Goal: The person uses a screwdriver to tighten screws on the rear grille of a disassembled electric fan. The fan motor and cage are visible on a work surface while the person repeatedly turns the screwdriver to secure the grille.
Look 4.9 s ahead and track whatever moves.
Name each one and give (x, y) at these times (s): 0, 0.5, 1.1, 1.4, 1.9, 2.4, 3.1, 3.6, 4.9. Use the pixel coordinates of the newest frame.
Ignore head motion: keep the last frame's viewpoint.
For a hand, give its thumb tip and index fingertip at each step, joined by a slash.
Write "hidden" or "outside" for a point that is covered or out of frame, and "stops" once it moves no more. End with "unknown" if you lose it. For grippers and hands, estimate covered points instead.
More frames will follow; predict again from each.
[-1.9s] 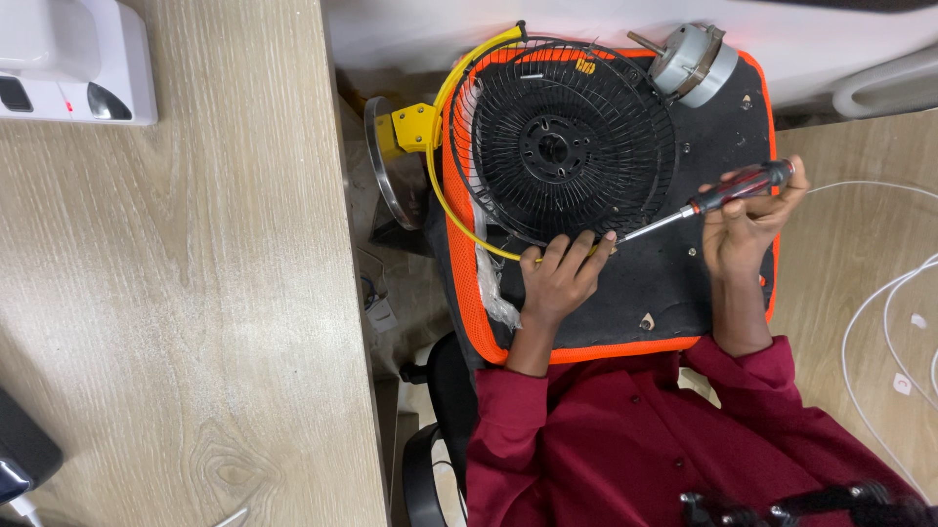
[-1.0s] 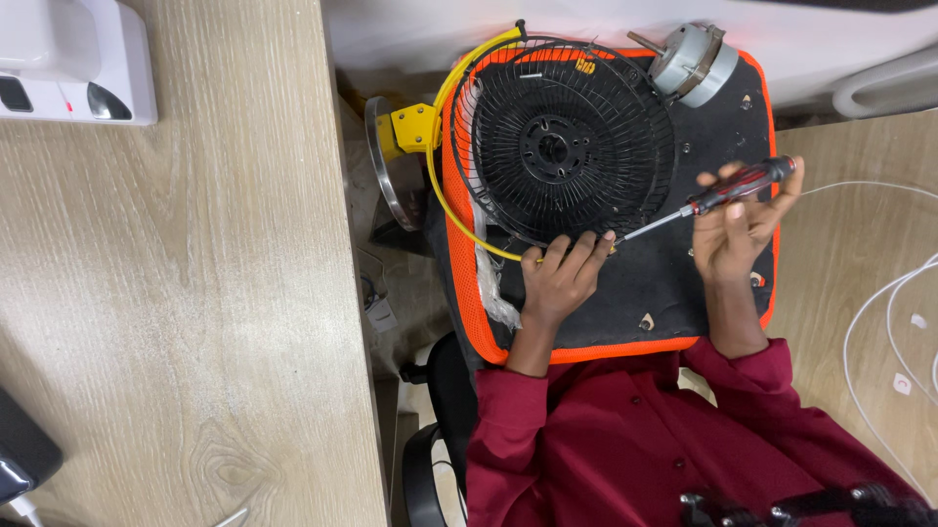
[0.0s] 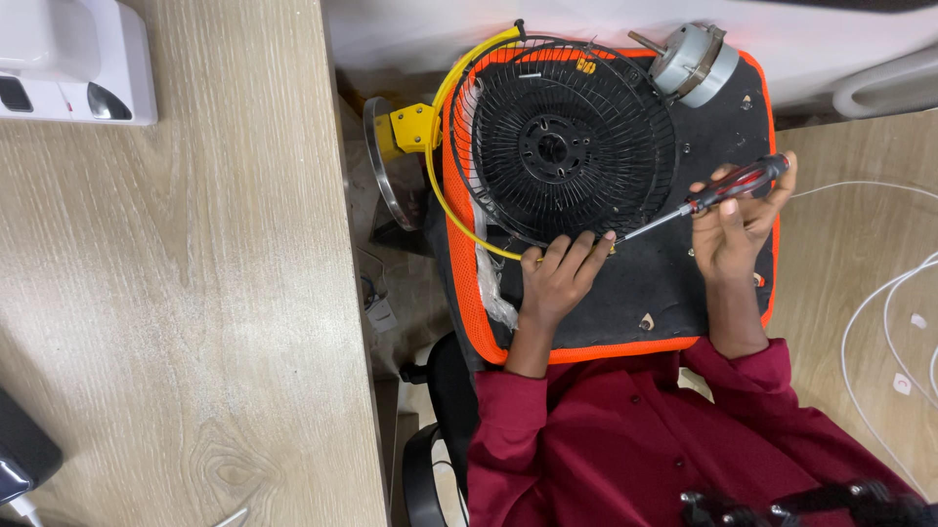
left hand: (598, 243)/(609, 231) (613, 260)/(605, 243) (609, 259)/(615, 243) (600, 252)/(613, 245) stops
right hand: (724, 200)/(784, 160) (718, 198)/(773, 156) (735, 196)/(784, 157) (732, 200)/(777, 163) (733, 205)/(795, 173) (728, 212)/(795, 177) (728, 199)/(777, 171) (718, 200)/(774, 166) (725, 190)/(768, 164)

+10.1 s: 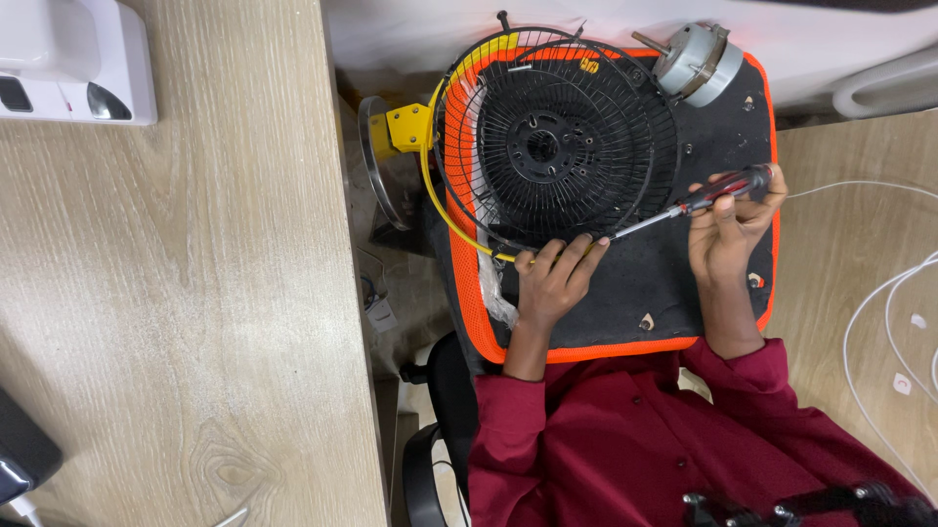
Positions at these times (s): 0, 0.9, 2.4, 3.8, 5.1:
right hand: (724, 198)/(769, 167) (737, 205)/(791, 170) (730, 200)/(778, 167) (722, 199)/(771, 159) (716, 196)/(767, 155)

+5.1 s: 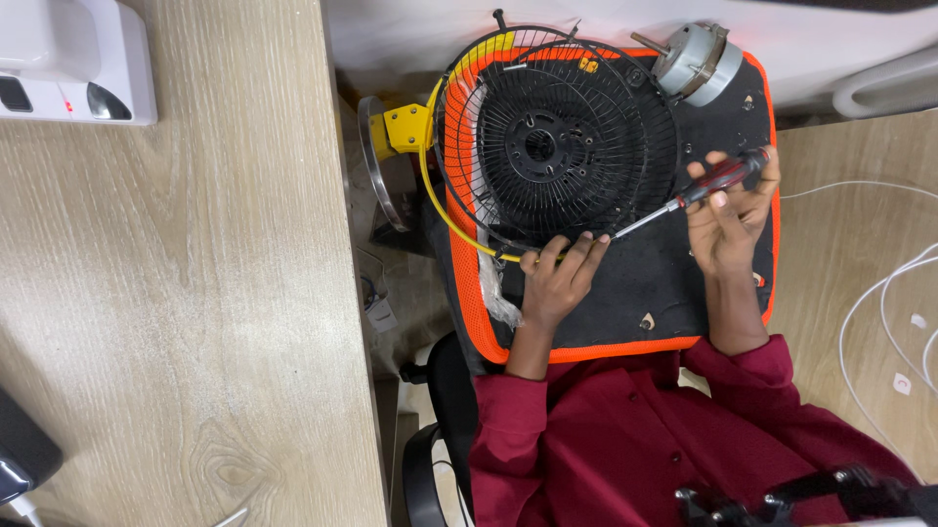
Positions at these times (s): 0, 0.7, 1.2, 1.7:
black fan grille with yellow stand: (523, 143) (523, 144) (527, 145) (546, 147)
left hand: (593, 246)/(603, 237) (590, 246)/(604, 238) (595, 248)/(606, 238) (615, 248)/(625, 235)
right hand: (716, 196)/(767, 155) (720, 195)/(768, 157) (719, 194)/(772, 153) (736, 187)/(784, 150)

